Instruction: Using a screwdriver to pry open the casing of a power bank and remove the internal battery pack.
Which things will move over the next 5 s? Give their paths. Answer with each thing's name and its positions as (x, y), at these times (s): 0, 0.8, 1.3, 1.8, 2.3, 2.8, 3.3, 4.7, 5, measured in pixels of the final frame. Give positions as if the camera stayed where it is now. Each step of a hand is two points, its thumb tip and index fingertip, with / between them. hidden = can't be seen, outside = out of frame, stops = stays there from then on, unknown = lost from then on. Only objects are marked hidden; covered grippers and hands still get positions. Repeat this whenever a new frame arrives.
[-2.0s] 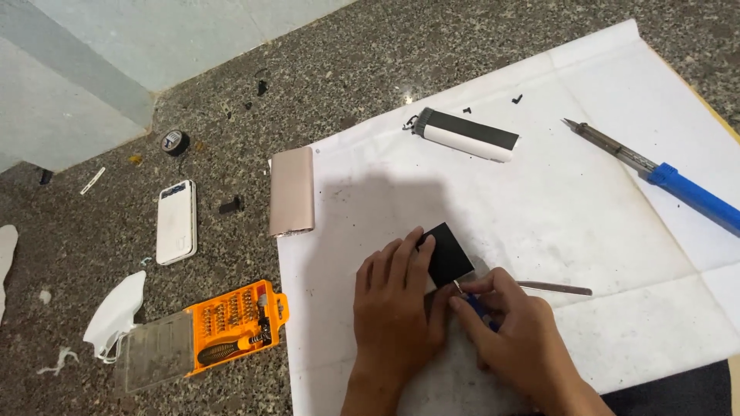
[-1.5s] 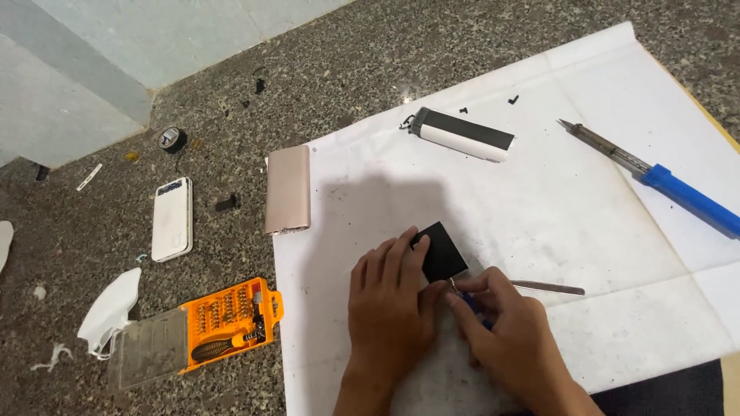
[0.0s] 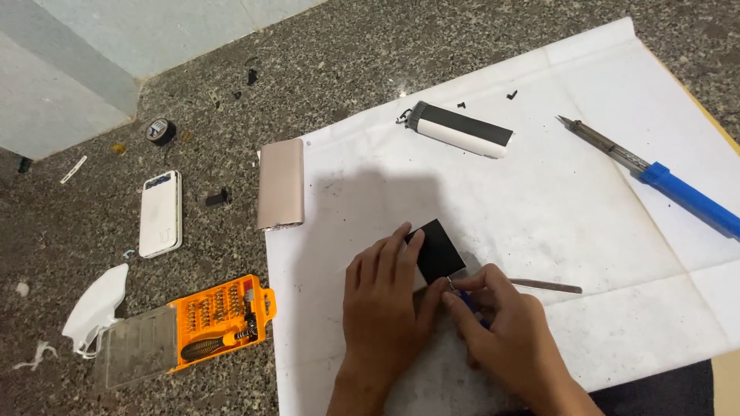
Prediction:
left hand: (442, 273)/(418, 233) (441, 270)/(418, 233) (441, 271)/(418, 236) (439, 272)/(420, 238) (440, 272)/(415, 236) (439, 271)/(415, 238) (440, 272)/(415, 238) (440, 278)/(394, 231) (438, 280)/(393, 232)

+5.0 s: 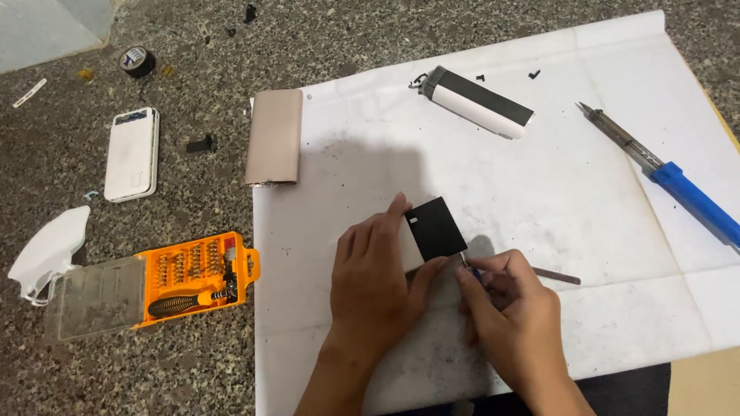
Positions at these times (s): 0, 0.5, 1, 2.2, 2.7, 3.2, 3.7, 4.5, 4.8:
blue-handled screwdriver: (474, 273) (480, 286) (472, 290) (459, 289) (454, 289) (452, 288) (454, 284) (457, 282) (462, 287)
black square panel: (435, 230) (431, 230) (428, 234) (426, 236) (427, 236) (425, 235) (416, 246) (420, 240) (375, 203)
left hand: (441, 256)/(400, 200) (443, 258)/(400, 200) (425, 270)/(400, 205) (424, 267)/(397, 205) (424, 268)/(400, 206) (423, 268)/(400, 206) (427, 268)/(402, 207) (443, 264)/(398, 205) (401, 231)/(350, 183)
right hand: (461, 273)/(469, 276) (471, 292)/(478, 293) (464, 297)/(472, 303) (458, 294)/(464, 301) (452, 295)/(461, 302) (453, 293)/(458, 300) stops

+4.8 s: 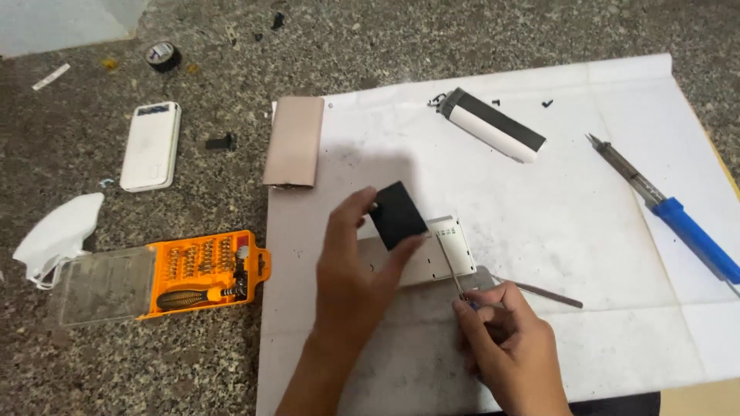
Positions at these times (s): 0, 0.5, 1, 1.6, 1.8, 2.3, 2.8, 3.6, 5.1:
blue-handled screwdriver: (468, 303) (466, 300) (463, 299) (463, 300) (464, 300) (489, 292) (489, 294) (489, 294) (492, 287)
black square panel: (398, 215) (353, 132) (354, 123) (340, 118) (339, 118) (342, 126) stops
white power bank body with blue battery cells: (416, 257) (416, 257) (416, 257) (416, 257) (416, 257) (429, 257) (394, 257) (419, 285) (423, 287)
left hand: (417, 244)/(371, 194) (352, 128)/(343, 139) (354, 137)/(356, 107) (371, 154)/(352, 131) (371, 156)/(352, 132) (453, 292)/(442, 213) (426, 274)/(359, 219) (457, 343)/(395, 270) (414, 310)/(371, 261)
right hand: (459, 304)/(466, 313) (459, 309)/(465, 309) (459, 310)/(467, 313) (459, 310)/(464, 309) (459, 310)/(464, 311) (483, 304)/(490, 299) (483, 302)/(490, 292) (479, 308)/(486, 301) (499, 308)/(492, 280)

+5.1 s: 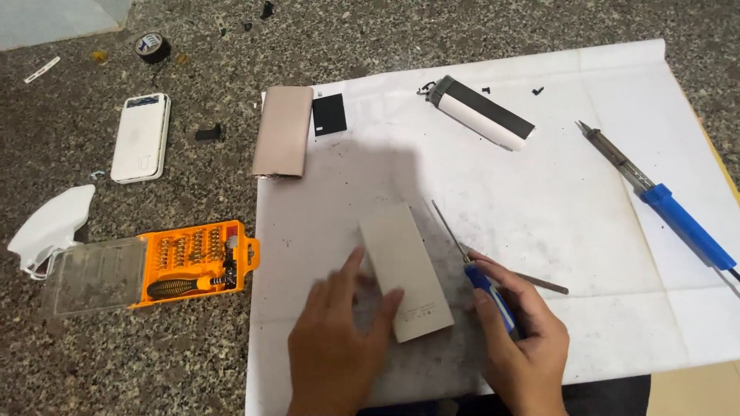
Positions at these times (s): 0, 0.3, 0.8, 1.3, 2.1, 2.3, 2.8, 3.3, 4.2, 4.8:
blue-handled screwdriver: (474, 272) (499, 318) (501, 297) (487, 298) (483, 296) (483, 294) (483, 293) (485, 313) (479, 301) (478, 297)
white power bank body with blue battery cells: (406, 273) (415, 275) (388, 212) (389, 214) (390, 213) (391, 213) (393, 213) (386, 222) (390, 242) (389, 241)
white power bank back cover: (406, 273) (415, 273) (390, 210) (391, 212) (391, 211) (391, 210) (391, 211) (383, 220) (390, 239) (389, 238)
left hand: (398, 295)/(357, 248) (421, 234)/(394, 190) (386, 169)/(380, 143) (388, 166)/(377, 144) (390, 167)/(378, 145) (390, 167)/(378, 146) (388, 168)/(374, 146) (401, 191)/(401, 149) (424, 203)/(420, 176) (424, 206)/(421, 177)
right hand: (480, 293)/(475, 265) (516, 341)/(506, 300) (501, 313)/(484, 278) (479, 310)/(474, 283) (477, 310)/(471, 283) (479, 307)/(471, 280) (476, 305)/(472, 274) (478, 329)/(468, 299) (473, 313)/(469, 284) (474, 308)/(467, 280)

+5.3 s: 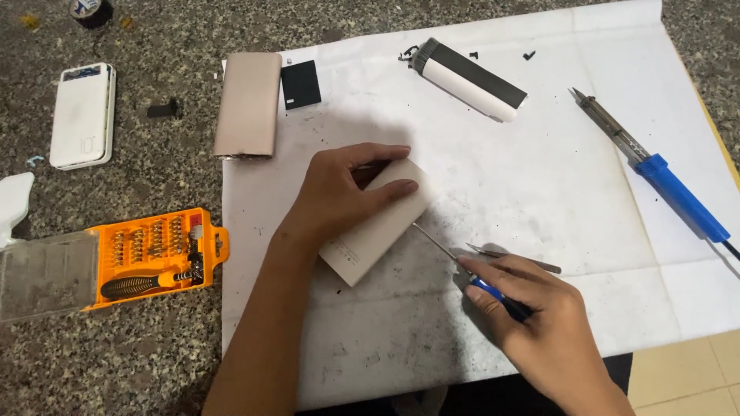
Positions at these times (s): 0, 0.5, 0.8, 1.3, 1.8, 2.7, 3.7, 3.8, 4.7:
blue-handled screwdriver: (474, 277) (461, 289) (454, 293) (432, 314) (429, 318) (421, 328) (419, 328) (417, 328) (481, 268)
right hand: (469, 290)/(459, 263) (458, 302)/(449, 270) (453, 307)/(444, 271) (435, 328)/(423, 300) (435, 334)/(418, 307) (424, 339)/(411, 307) (422, 334)/(411, 308) (422, 335)/(409, 308) (476, 284)/(477, 251)

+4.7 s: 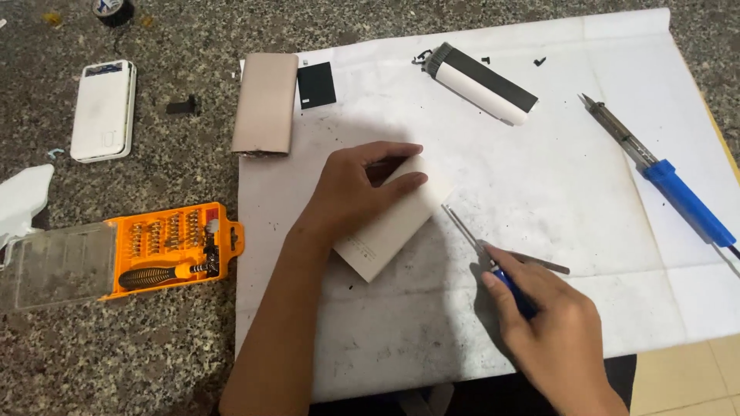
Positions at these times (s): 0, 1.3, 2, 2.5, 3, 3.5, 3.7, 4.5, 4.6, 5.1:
blue-handled screwdriver: (493, 266) (493, 267) (493, 265) (496, 265) (496, 264) (497, 266) (496, 266) (496, 269) (501, 270) (450, 252)
white power bank back cover: (390, 217) (394, 231) (398, 222) (402, 218) (358, 141) (307, 133) (332, 153) (364, 171) (359, 168) (357, 168)
left hand: (420, 179)/(419, 151) (429, 202)/(433, 174) (429, 244)/(427, 159) (431, 241)/(432, 158) (379, 159)/(366, 99) (290, 120)/(280, 81) (297, 111)/(337, 100) (364, 136)/(375, 120) (357, 132)/(373, 121) (349, 131)/(372, 120)
right hand: (488, 281)/(488, 249) (485, 277)/(486, 247) (487, 277)/(490, 244) (490, 272)/(494, 242) (488, 274)/(494, 243) (488, 274)/(495, 244) (489, 276)/(493, 244) (489, 281)/(494, 250) (491, 280)/(498, 249) (450, 260)/(444, 247)

